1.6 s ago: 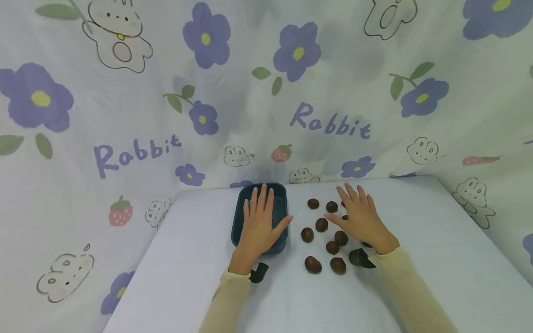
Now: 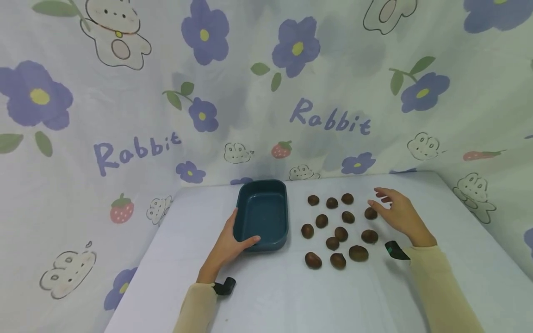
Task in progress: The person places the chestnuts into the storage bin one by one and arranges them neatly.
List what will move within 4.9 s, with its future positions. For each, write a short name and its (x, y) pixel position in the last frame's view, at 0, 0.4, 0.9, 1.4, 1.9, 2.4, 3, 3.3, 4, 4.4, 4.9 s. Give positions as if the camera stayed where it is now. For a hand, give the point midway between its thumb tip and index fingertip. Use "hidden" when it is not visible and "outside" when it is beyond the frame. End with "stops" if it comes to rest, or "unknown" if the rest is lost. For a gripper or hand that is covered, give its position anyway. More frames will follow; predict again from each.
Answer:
brown chestnut: (371, 213) (371, 213) (371, 213) (371, 214) (370, 213) (370, 213) (370, 213) (371, 214) (363, 206) (353, 205) (334, 209)
right hand: (364, 196) (365, 198) (366, 204) (365, 213) (364, 215) (363, 215) (363, 214) (362, 216) (355, 209) (347, 208) (328, 212)

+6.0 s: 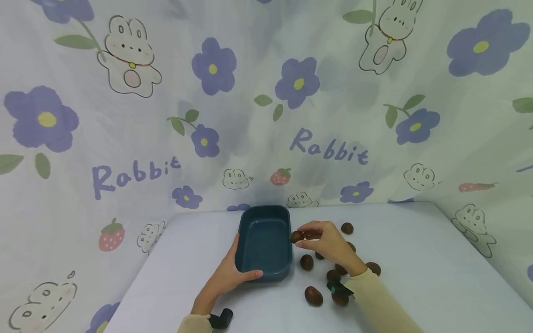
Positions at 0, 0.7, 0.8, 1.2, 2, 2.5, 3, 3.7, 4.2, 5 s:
brown chestnut: (297, 237) (273, 242) (270, 244) (259, 251) (251, 261) stops
right hand: (287, 240) (263, 246) (260, 248) (249, 254) (239, 268) (239, 267) (238, 269) (239, 251) (295, 224) (339, 225)

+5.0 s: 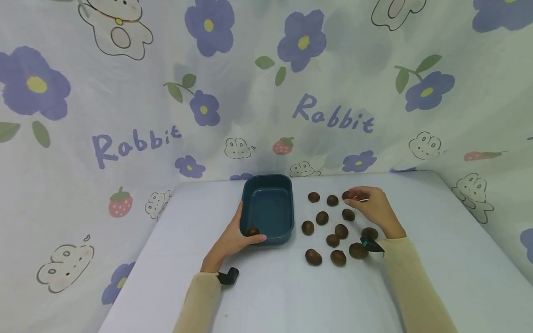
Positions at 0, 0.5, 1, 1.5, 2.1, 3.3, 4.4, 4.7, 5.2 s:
brown chestnut: (348, 215) (348, 215) (347, 214) (347, 213) (346, 210) (324, 200) (293, 210) (287, 213) (274, 218)
right hand: (340, 197) (341, 206) (340, 212) (339, 214) (340, 212) (318, 202) (287, 213) (279, 216) (266, 221)

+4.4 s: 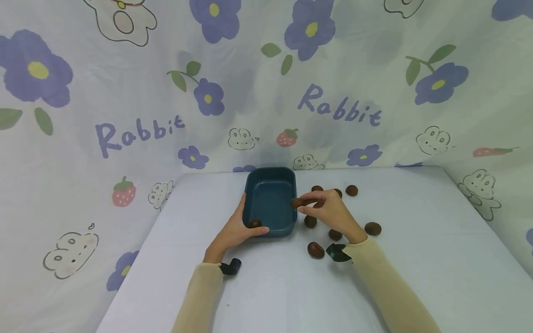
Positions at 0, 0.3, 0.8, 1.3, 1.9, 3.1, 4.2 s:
brown chestnut: (297, 203) (290, 206) (278, 211) (270, 215) (269, 220) (270, 221) (268, 224)
right hand: (290, 206) (283, 208) (269, 213) (261, 218) (260, 223) (257, 221) (318, 196)

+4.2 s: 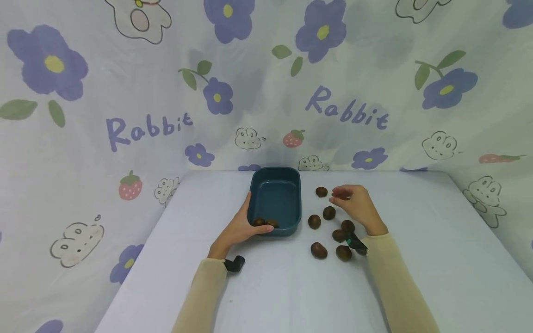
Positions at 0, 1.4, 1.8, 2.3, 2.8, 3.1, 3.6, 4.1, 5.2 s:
brown chestnut: (329, 213) (328, 212) (329, 212) (324, 205) (317, 201) (313, 200) (306, 203) (300, 209) (287, 215)
right hand: (323, 197) (321, 212) (320, 213) (317, 206) (310, 201) (306, 201) (298, 204) (289, 211) (278, 219)

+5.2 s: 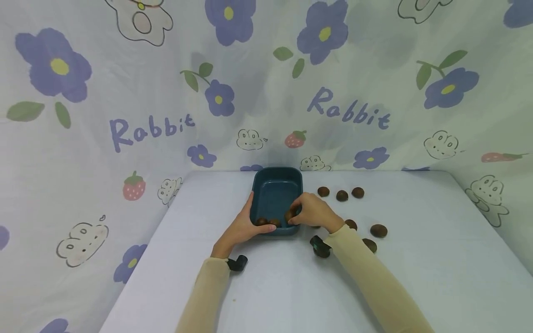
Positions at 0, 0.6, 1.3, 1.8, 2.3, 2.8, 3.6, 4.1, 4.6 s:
right hand: (280, 220) (280, 226) (280, 214) (307, 196) (311, 209) (310, 218) (308, 224) (311, 217) (310, 222)

